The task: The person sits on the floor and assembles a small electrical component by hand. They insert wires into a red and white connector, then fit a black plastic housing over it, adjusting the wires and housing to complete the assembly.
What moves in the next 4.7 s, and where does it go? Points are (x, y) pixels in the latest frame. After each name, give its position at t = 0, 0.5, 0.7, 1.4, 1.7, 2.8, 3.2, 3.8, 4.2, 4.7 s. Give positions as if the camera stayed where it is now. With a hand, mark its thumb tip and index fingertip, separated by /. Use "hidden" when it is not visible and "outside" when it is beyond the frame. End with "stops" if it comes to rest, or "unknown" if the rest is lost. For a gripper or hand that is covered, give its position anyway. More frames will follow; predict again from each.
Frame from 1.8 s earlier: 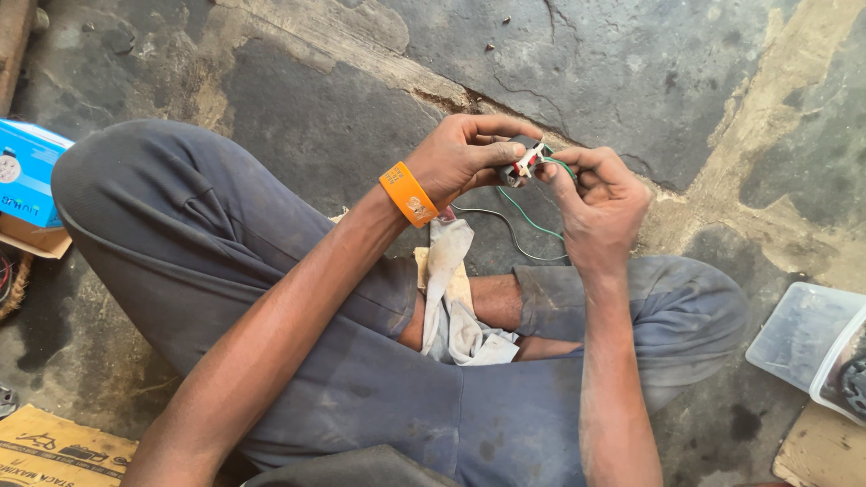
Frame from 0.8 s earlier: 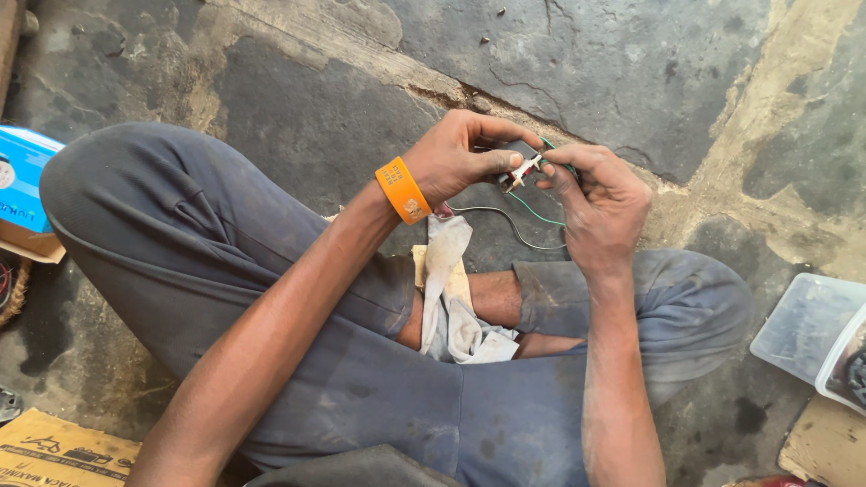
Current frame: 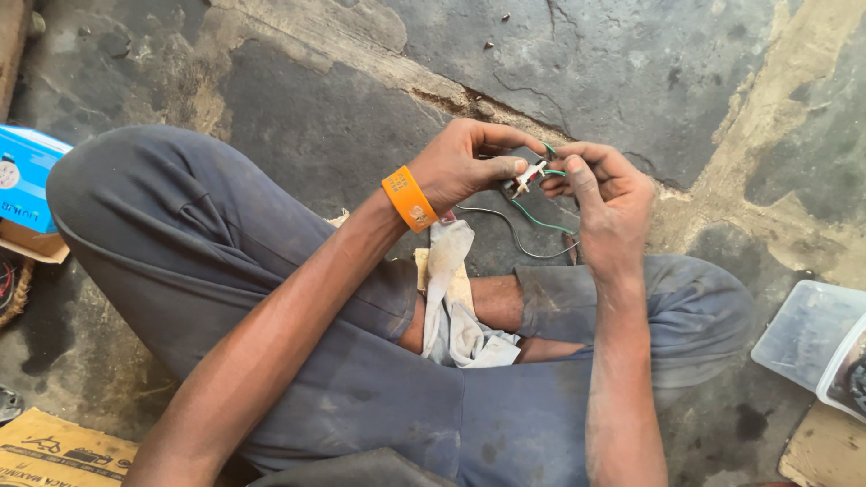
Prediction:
left hand: (524, 168)/(540, 154) (518, 154)/(537, 138) (512, 153)/(533, 141) (513, 157)/(542, 171) (512, 156)/(537, 151) (520, 178)/(528, 147) (526, 179)/(539, 160) (521, 175)/(542, 168) (531, 184)/(545, 168) (516, 173)/(537, 158)
right hand: (572, 160)/(561, 151) (579, 154)/(586, 147) (564, 176)/(578, 154) (546, 175)/(551, 159) (547, 175)/(548, 162) (538, 175)/(543, 161) (542, 175)/(549, 158) (539, 180)/(546, 164) (535, 182)/(544, 163) (533, 185)/(543, 166)

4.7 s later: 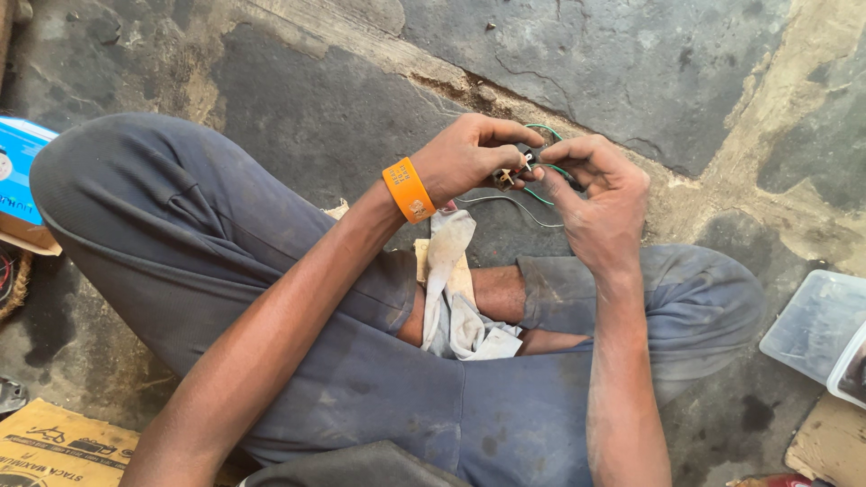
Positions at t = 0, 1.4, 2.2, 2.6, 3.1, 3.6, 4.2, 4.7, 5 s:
red and white switch connector with wires: (521, 164) (524, 163) (519, 162) (519, 163) (518, 163) (534, 158) (556, 151) (557, 160) (558, 162)
black plastic housing: (520, 158) (516, 155) (516, 153) (515, 155) (514, 156) (520, 155) (545, 155) (552, 170) (551, 171)
left hand: (519, 161)/(541, 145) (522, 178)/(550, 145) (510, 165)/(539, 151) (522, 165)/(544, 151) (518, 169)/(534, 153) (509, 164)/(536, 68) (537, 174)/(543, 85) (533, 180)/(544, 137) (535, 176)/(545, 132)
right hand: (537, 173)/(548, 153) (534, 175)/(553, 147) (537, 172)/(554, 145) (541, 168)/(554, 149) (533, 178)/(546, 153) (529, 179)/(533, 144) (548, 181)/(571, 139) (540, 202)/(569, 152) (542, 206)/(569, 156)

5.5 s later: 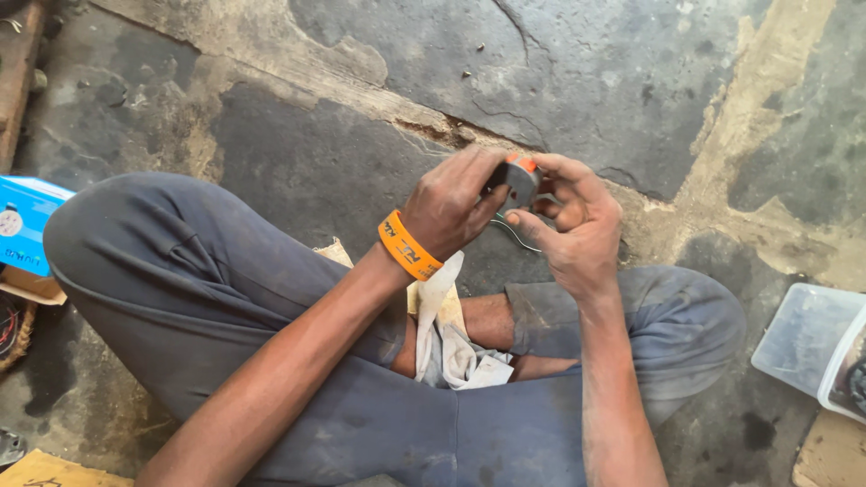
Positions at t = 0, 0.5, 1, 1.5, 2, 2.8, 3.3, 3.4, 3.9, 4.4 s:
red and white switch connector with wires: (526, 165) (519, 164) (530, 182) hidden hidden (506, 183) stops
right hand: (511, 218)/(536, 162) (509, 213)/(534, 173) (501, 222)/(519, 169) (510, 197)/(520, 162) (508, 199)/(524, 155) (510, 206)/(526, 162) (506, 203)/(525, 161) (510, 209)/(545, 144) (508, 210)/(562, 124) (513, 204)/(568, 128)

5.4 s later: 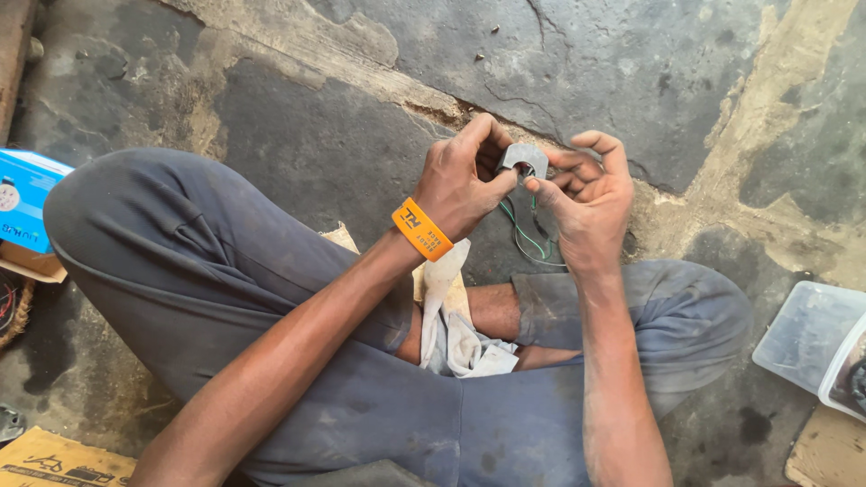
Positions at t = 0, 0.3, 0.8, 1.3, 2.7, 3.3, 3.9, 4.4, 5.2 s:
left hand: (522, 168)/(505, 151) (524, 166)/(512, 152) (519, 171)/(504, 152) (519, 175)/(501, 157) (514, 172)/(508, 154) (522, 168)/(514, 152) (528, 161)/(538, 166) (528, 180)/(533, 160) (523, 163)/(510, 149)
right hand: (531, 180)/(574, 135) (528, 193)/(568, 132) (523, 185)/(559, 127) (525, 176)/(551, 144) (516, 186)/(565, 116) (541, 174)/(561, 128) (560, 169)/(556, 140) (558, 173)/(568, 156) (561, 169)/(559, 148)

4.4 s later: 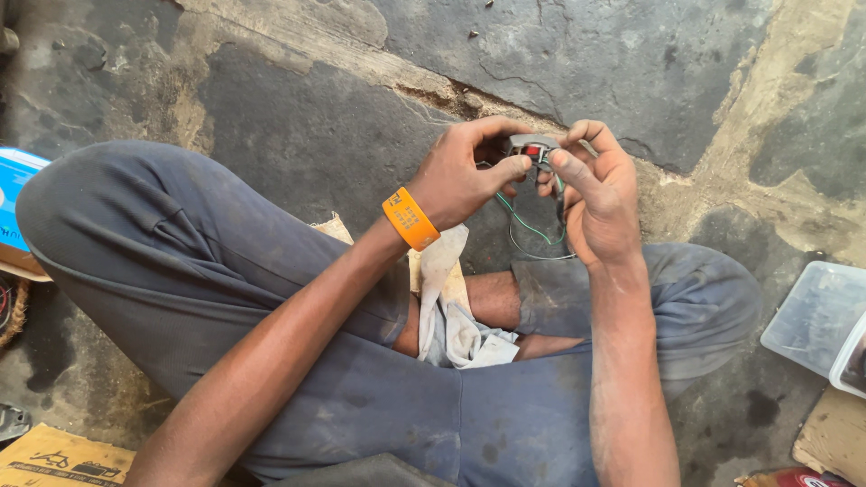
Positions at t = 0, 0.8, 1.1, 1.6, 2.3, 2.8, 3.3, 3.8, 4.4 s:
red and white switch connector with wires: (536, 153) (536, 148) (535, 148) (537, 158) (527, 142) (519, 131) (558, 87) stops
black plastic housing: (533, 145) (537, 141) (535, 141) (538, 147) (537, 146) (474, 104) (492, 114) (521, 122) (551, 99)
left hand: (528, 164)/(533, 142) (522, 145)/(508, 131) (519, 146)/(517, 127) (519, 147)/(526, 132) (520, 174)/(528, 132) (463, 110)/(468, 93) (471, 112)/(486, 103) (499, 109)/(519, 109) (518, 93)/(531, 104)
right hand: (559, 155)/(569, 137) (561, 151)/(560, 128) (560, 151)/(557, 127) (532, 158)/(546, 125) (532, 156)/(552, 131) (554, 148)/(555, 140) (605, 135)/(606, 126) (591, 228)/(594, 228) (575, 228)/(574, 210)

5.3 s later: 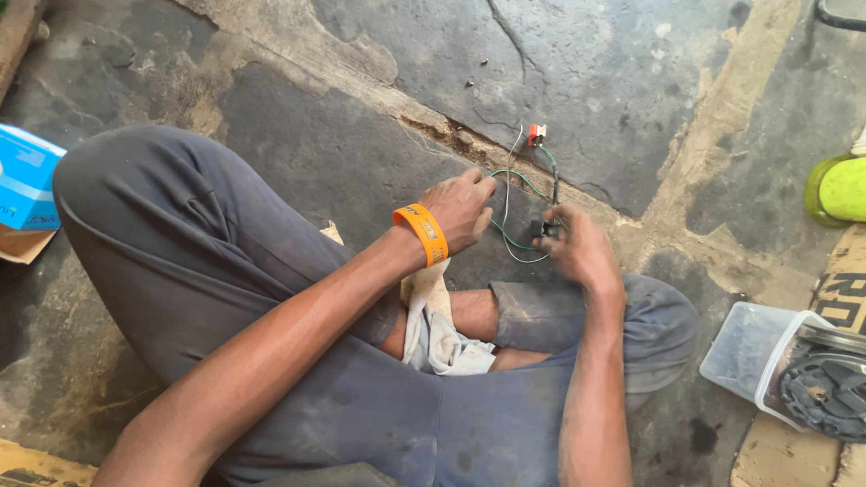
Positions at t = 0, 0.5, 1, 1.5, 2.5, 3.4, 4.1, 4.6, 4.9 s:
black plastic housing: (540, 230) (512, 218) (493, 199) (487, 200) (478, 192) stops
thin metal blade tool: hidden hidden (546, 212) (533, 194) (525, 194) (572, 174) (524, 193) (518, 198) (519, 199)
left hand: (485, 215)/(484, 194) (512, 215)/(504, 203) (487, 187)/(507, 193) (480, 179)/(489, 194) (473, 171)/(491, 175) (476, 175)/(482, 189) (470, 174)/(483, 184) stops
right hand: (534, 242)/(551, 218) (512, 234)/(503, 215) (537, 221)/(531, 196) (534, 206)/(534, 186) (527, 201)/(538, 188) (568, 183)/(575, 183) (523, 197)/(533, 187) (516, 202)/(525, 190) (516, 202)/(522, 191)

